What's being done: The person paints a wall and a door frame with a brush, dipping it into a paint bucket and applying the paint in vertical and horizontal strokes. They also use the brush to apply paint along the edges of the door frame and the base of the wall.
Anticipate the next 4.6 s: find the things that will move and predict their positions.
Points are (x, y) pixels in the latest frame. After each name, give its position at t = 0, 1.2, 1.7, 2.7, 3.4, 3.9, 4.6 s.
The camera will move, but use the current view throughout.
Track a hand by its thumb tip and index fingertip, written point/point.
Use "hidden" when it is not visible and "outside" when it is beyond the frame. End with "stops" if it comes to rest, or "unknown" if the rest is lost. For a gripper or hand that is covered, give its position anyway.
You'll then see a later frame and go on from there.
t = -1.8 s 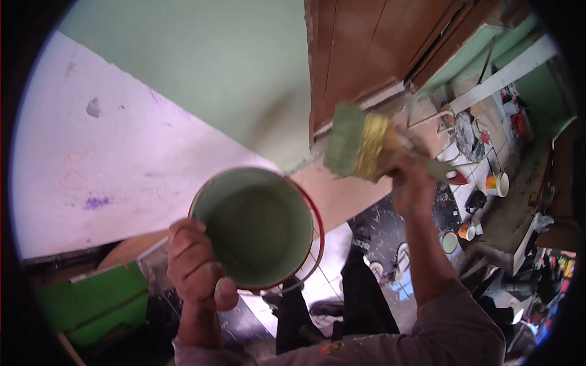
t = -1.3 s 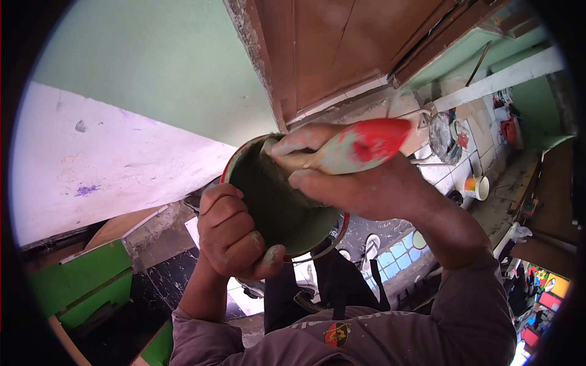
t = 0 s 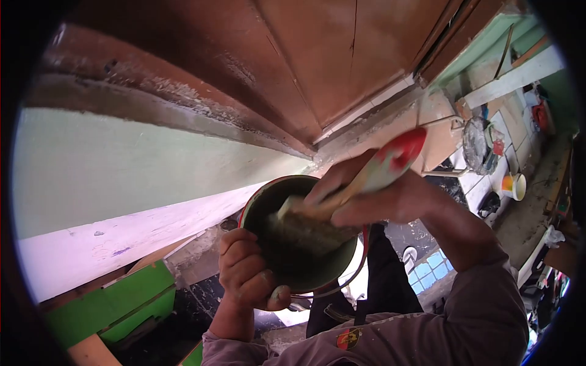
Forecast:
red-rimmed paint bucket: (299, 235) (310, 206) (309, 198) (310, 194) stops
paintbrush with red-tipped handle: (341, 201) (343, 169) (332, 167) (327, 167) (327, 166) (329, 165) (325, 162)
left hand: (290, 282)/(263, 279) (302, 221)/(298, 223) (304, 204)/(298, 211) (306, 198)/(298, 205) (305, 197)/(297, 205) (301, 200)/(296, 204) (301, 200)/(297, 204)
right hand: (342, 226)/(317, 201) (352, 167)/(349, 168) (336, 164)/(334, 164) (331, 165)/(330, 165) (333, 163)/(330, 163) (333, 163)/(331, 162) (331, 158)/(327, 157)

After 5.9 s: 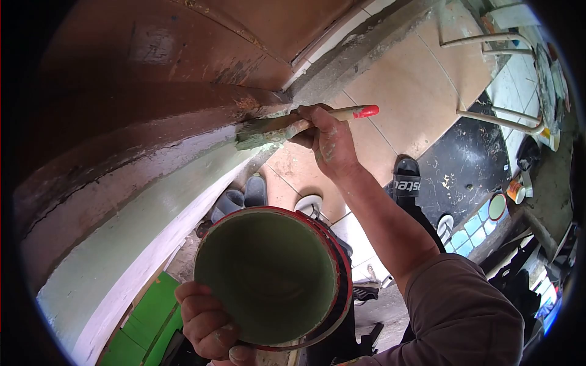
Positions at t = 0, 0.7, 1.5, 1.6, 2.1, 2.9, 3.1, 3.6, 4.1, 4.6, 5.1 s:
red-rimmed paint bucket: (267, 277) (273, 313) (243, 332) (243, 336) (238, 360) (228, 365) (230, 364) outside outside outside outside
paintbrush with red-tipped handle: (302, 124) (327, 119) (292, 118) (288, 119) (327, 116) (291, 164) (280, 175) (275, 182) (252, 200) (219, 232) (176, 277)
left hand: (241, 349)/(239, 335) outside outside outside outside outside outside unknown
right hand: (310, 108)/(296, 111) (333, 105)/(324, 107) (300, 96)/(283, 99) (297, 94)/(278, 98) (353, 77)/(320, 80) (319, 155)/(301, 149) (300, 164)/(286, 158) (286, 166)/(274, 160) (266, 175)/(253, 168) (230, 201)/(215, 189) (208, 233)/(164, 201)

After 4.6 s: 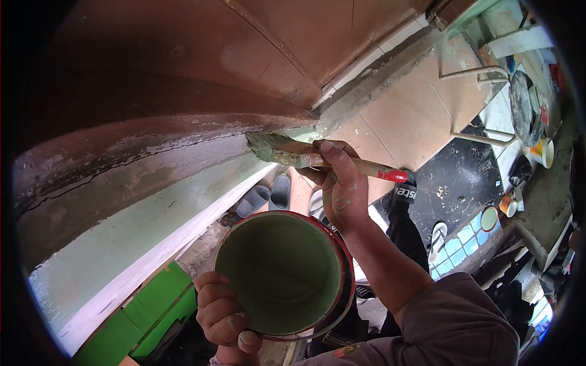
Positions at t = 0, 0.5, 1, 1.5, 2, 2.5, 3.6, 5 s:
red-rimmed paint bucket: (278, 274) (277, 283) (280, 282) (277, 283) (273, 288) (277, 284) (264, 295) (227, 343)
paintbrush with red-tipped handle: (319, 157) (317, 158) (342, 162) (315, 169) (320, 161) (327, 153) (314, 154) (260, 173)
left hand: (257, 335)/(248, 321) (252, 350)/(245, 331) (256, 352)/(247, 335) (249, 347)/(244, 332) (242, 352)/(236, 336) (248, 350)/(240, 335) outside/(226, 348) outside
right hand: (330, 143)/(317, 144) (343, 135)/(315, 138) (360, 152)/(344, 150) (333, 163)/(322, 159) (331, 149)/(319, 149) (332, 140)/(321, 141) (323, 132)/(309, 135) (263, 113)/(250, 127)

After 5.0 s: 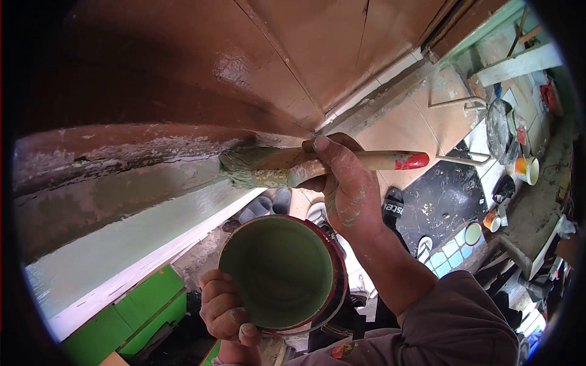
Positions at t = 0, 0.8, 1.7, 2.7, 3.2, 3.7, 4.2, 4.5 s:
red-rimmed paint bucket: (277, 273) (286, 264) (293, 252) (310, 215) (308, 222) (297, 254) (278, 272) (277, 286)
paintbrush with red-tipped handle: (316, 164) (329, 157) (331, 154) (336, 157) (335, 156) (330, 158) (352, 158) (330, 167)
left hand: (258, 332)/(245, 320) (266, 316)/(253, 313) (274, 296)/(271, 290) (305, 238)/(298, 238) (297, 249)/(294, 249) (280, 299)/(268, 295) (256, 325)/(249, 317) (257, 342)/(247, 331)
right hand: (324, 139)/(310, 144) (339, 142)/(330, 147) (340, 144)/(329, 146) (336, 150)/(335, 153) (334, 149)/(331, 151) (332, 147)/(322, 148) (360, 147)/(351, 148) (335, 156)/(326, 156)

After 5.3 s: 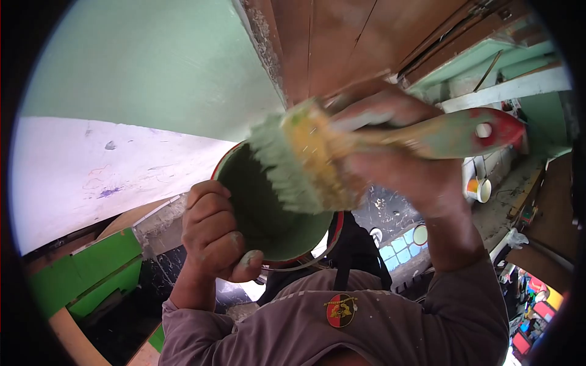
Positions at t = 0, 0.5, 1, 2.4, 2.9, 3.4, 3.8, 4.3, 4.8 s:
red-rimmed paint bucket: (273, 206) (250, 267) (252, 214) (261, 181) (250, 193) (236, 200) (242, 196) (247, 180) (250, 173)
paintbrush with red-tipped handle: (366, 146) (237, 227) (362, 180) (378, 76) (362, 48) (345, 59) (333, 60) (345, 88) (329, 68)
left hand: (266, 246)/(230, 246) (243, 300)/(203, 295) (234, 280)/(195, 272) (220, 241)/(194, 245) (209, 248)/(188, 247) (198, 253)/(180, 249) (200, 256)/(178, 250) (211, 234)/(192, 234) (216, 223)/(194, 227)
right hand: (357, 165)/(342, 116) (236, 235)/(234, 214) (318, 208)/(295, 154) (427, 87)/(375, 65) (411, 54)/(352, 38) (381, 57)/(333, 47) (362, 51)/(323, 47) (368, 81)/(341, 77) (347, 62)/(319, 60)

